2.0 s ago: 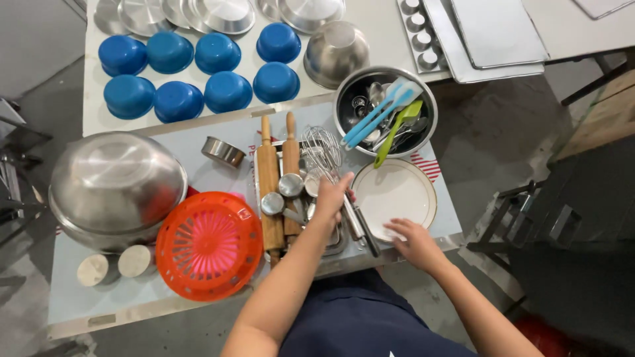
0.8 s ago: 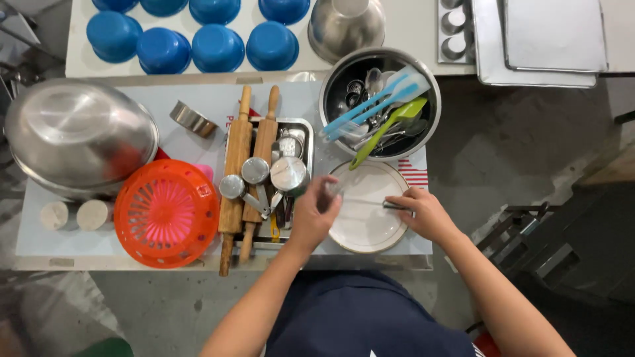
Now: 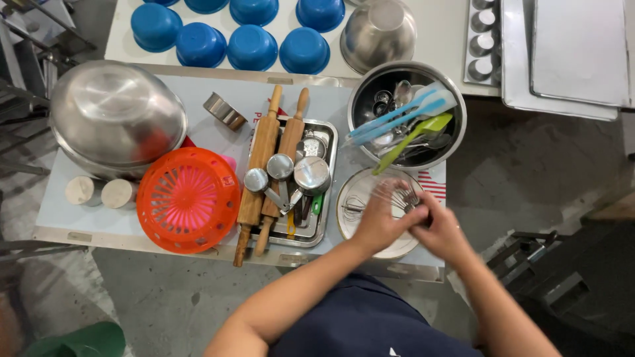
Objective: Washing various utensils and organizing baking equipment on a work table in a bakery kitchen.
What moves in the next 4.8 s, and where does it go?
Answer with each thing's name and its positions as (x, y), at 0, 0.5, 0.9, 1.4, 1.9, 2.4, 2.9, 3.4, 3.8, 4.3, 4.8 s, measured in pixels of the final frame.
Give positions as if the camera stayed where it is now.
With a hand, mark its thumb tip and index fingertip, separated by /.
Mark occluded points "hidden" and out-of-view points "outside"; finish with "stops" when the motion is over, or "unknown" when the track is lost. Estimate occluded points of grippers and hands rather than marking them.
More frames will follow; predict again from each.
pair of large wire whisks: (401, 196) (392, 184) (399, 182) (399, 182) (399, 182) (399, 182) (399, 182) (399, 182) (399, 182) (397, 179) (390, 186)
green silicone spatula: (412, 140) (412, 140) (412, 140) (420, 134) (414, 191) (366, 205) (345, 206) (368, 213) (341, 219) (347, 218) (347, 218)
pair of blue spatulas: (399, 115) (399, 115) (399, 115) (412, 105) (403, 113) (390, 129) (434, 163) (401, 202) (384, 209) stops
left hand: (421, 216)/(405, 189) (378, 242)/(375, 226) (369, 223)/(376, 207) (384, 126)/(385, 119) (364, 130)/(368, 117) (344, 159)/(347, 148) (398, 222)/(394, 195) (345, 228)/(347, 222) (384, 253)/(387, 241) (362, 243)/(366, 238) (373, 245)/(383, 234)
right hand: (408, 224)/(410, 194) (417, 206)/(408, 179) (410, 161)/(412, 157) (414, 137)/(408, 135) (452, 216)/(440, 206) (402, 215)/(396, 203) (417, 181)/(406, 180) (401, 212)/(394, 202) (388, 222)/(376, 209) (421, 185)/(423, 179) (405, 189)/(399, 174)

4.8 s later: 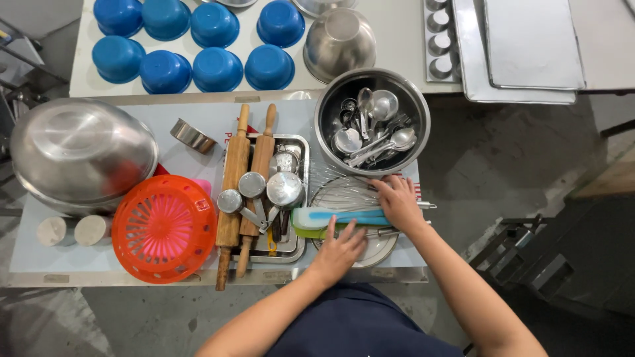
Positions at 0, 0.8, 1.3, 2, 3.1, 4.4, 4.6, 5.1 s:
large bunch of steel spoons: (363, 113) (363, 113) (366, 115) (378, 109) (396, 57) (357, 171) (359, 174) (355, 177)
left hand: (355, 253)/(364, 242) (365, 271)/(370, 248) (357, 189)/(357, 174) (349, 214)/(351, 201) (336, 121)/(362, 147) (350, 178)/(349, 179) (352, 181)/(347, 184) (350, 188)/(350, 184)
right hand: (380, 194)/(372, 181) (393, 186)/(391, 179) (364, 132)/(377, 135) (367, 121)/(372, 125) (384, 62)/(378, 71) (359, 171)/(358, 171) (358, 177)/(361, 174) (358, 185)/(360, 174)

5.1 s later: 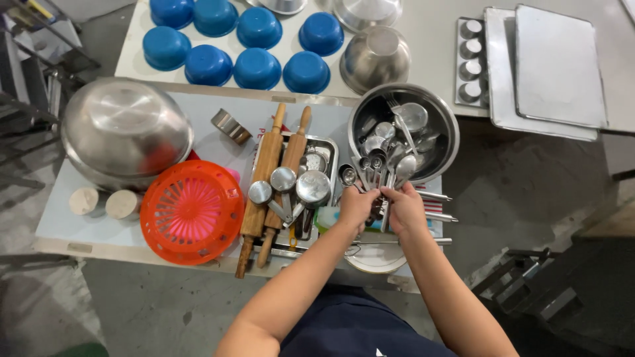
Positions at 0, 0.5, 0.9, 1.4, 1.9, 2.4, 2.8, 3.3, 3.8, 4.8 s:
large bunch of steel spoons: (385, 178) (352, 175) (340, 178) (440, 175) (477, 174) (475, 183) (436, 201) (309, 191) stops
set of steel measuring cups: (287, 188) (287, 188) (279, 183) (289, 191) (287, 173) (328, 120) (407, 90) (380, 121) (380, 121) (374, 122)
left hand: (377, 189)/(377, 185) (363, 205)/(359, 192) (331, 205)/(328, 193) (286, 219)/(288, 215) (268, 182)/(272, 178) (325, 97)/(329, 92) (380, 110)/(393, 100) (339, 120)/(352, 106) (314, 135)/(322, 121) (374, 151)/(381, 148)
right hand: (384, 187)/(387, 177) (347, 190)/(345, 184) (336, 191)/(335, 179) (423, 191)/(426, 183) (464, 184)/(469, 181) (463, 196)/(467, 193) (429, 221)/(426, 206) (295, 215)/(297, 199) (336, 199)/(338, 176) (403, 166)/(437, 133)

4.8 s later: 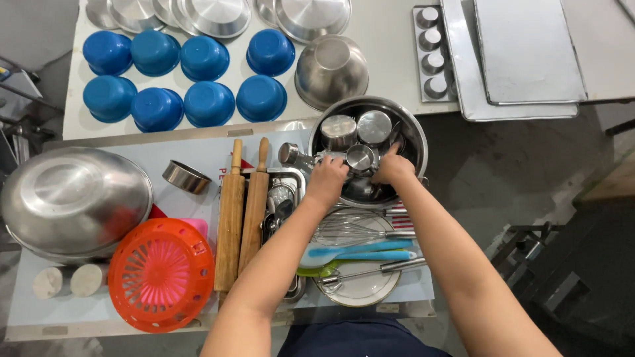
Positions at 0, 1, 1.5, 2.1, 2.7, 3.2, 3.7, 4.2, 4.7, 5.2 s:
small bunch of steel spoons: (382, 169) (304, 211) (274, 215) (274, 217) stops
left hand: (337, 178)/(343, 174) (281, 181)/(280, 173) (265, 229)/(263, 223) (258, 236)/(247, 214) (251, 257)/(241, 239) (256, 267)/(231, 246) (230, 264)/(207, 246) (192, 302)/(172, 294) (195, 307)/(176, 295) (189, 314)/(169, 304)
right hand: (374, 182)/(403, 142) (303, 228)/(305, 193) (270, 231)/(279, 204) (278, 242)/(279, 228) (368, 189)/(372, 188) (318, 214)/(321, 209) (368, 187)/(364, 177) (376, 174)/(385, 177) (268, 252)/(267, 242) (348, 190)/(347, 178)

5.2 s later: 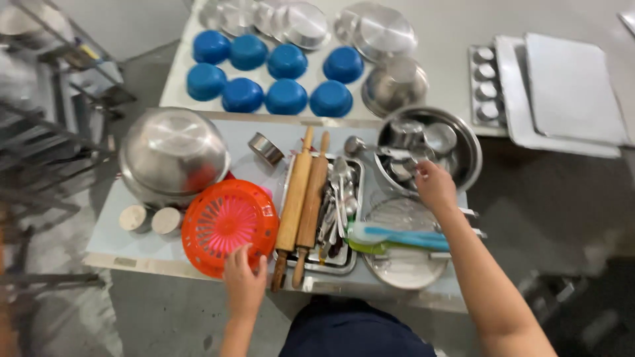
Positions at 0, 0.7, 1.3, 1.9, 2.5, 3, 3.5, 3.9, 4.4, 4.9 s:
set of steel measuring cups: (397, 145) (419, 154) (459, 145) (469, 161) (442, 131) hidden hidden hidden hidden hidden
steel mixing bowl of utensils: (429, 154) (453, 152) (441, 158) (441, 158) (441, 158) (441, 158) hidden hidden hidden hidden
left hand: (263, 257)/(249, 244) (267, 287)/(250, 277) (284, 268)/(267, 257) (280, 274)/(263, 265) (270, 295)/(252, 287) outside outside outside outside outside
right hand: (414, 175)/(414, 166) (423, 133)/(421, 136) (494, 114)/(489, 120) (486, 172)/(491, 156) (443, 138)/(459, 131) unknown

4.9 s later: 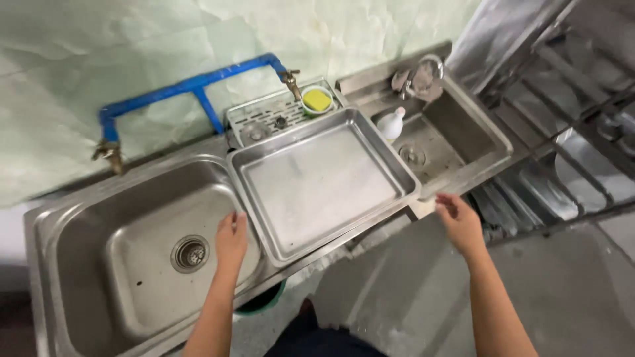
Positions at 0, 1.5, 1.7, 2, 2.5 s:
deep rectangular steel pan: (323, 184) (362, 182) (402, 171) (422, 148) (380, 119)
left hand: (241, 213)/(234, 209) (257, 196)/(248, 184) (291, 202)/(296, 197) (319, 209)/(317, 196) (349, 188)/(340, 172)
right hand: (438, 203)/(438, 194) (426, 139)/(426, 144) (514, 98)/(488, 97) (498, 13)/(485, 20) outside/(349, 7)

